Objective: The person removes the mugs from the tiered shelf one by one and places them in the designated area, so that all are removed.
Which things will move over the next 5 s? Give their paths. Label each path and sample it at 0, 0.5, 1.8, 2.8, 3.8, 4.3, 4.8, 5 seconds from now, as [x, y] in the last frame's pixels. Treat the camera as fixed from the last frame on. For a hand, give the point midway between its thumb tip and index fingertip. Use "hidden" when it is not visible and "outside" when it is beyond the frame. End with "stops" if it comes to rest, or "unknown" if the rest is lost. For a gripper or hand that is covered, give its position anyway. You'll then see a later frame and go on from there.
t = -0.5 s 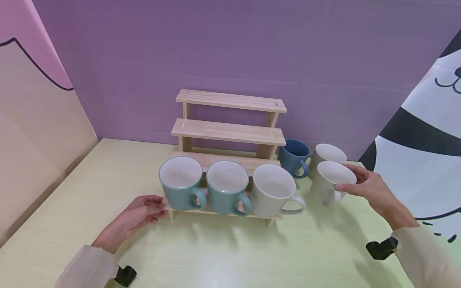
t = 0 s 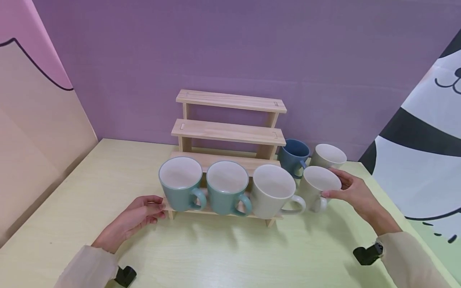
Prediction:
small white mug: [318, 187] [311, 189] stops
right hand: [331, 179] [323, 182] [319, 184] [326, 174] [314, 172] [300, 177] [289, 181] [287, 182]

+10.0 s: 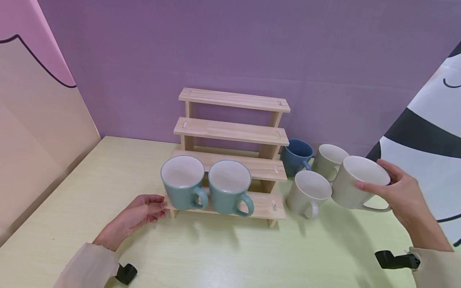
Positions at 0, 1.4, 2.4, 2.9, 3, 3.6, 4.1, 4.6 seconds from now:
large white mug: [359, 183] [350, 193] [348, 198] stops
right hand: [371, 170] [361, 181] [359, 187] [361, 188] [361, 188] [369, 186] [370, 183] [348, 178]

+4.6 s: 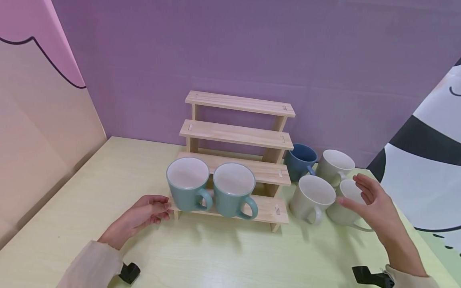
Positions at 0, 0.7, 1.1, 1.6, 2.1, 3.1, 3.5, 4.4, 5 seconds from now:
teal mug with white interior: [234, 190] [234, 190] [234, 190] [234, 190] [234, 190] [234, 189] [234, 190] [250, 193] [263, 198]
right hand: [352, 183] [312, 182] [290, 180] [265, 182] [250, 179] [244, 179] [244, 179] [259, 182] [274, 188]

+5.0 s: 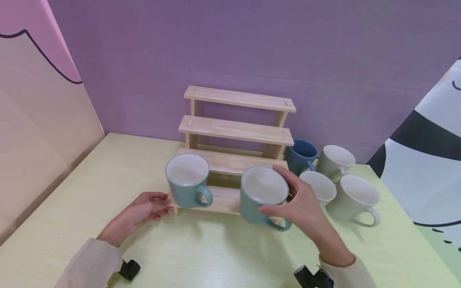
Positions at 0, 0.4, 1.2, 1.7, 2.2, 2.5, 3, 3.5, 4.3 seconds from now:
teal mug with white interior: [264, 195] [273, 202] [292, 215] [304, 221] [320, 229] [331, 233] [350, 239] [363, 244] [373, 247]
right hand: [274, 185] [284, 191] [303, 202] [317, 208] [333, 216] [342, 220] [362, 225] [376, 228] [385, 229]

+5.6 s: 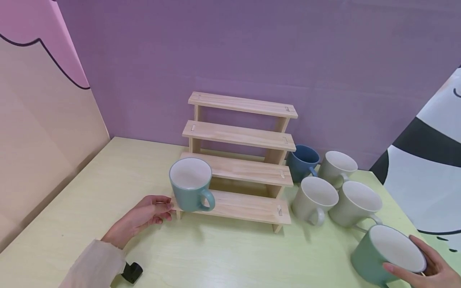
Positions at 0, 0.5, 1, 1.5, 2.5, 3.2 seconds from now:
right hand: [401, 238] [401, 240] [402, 245] [403, 238] [379, 218] [343, 200]

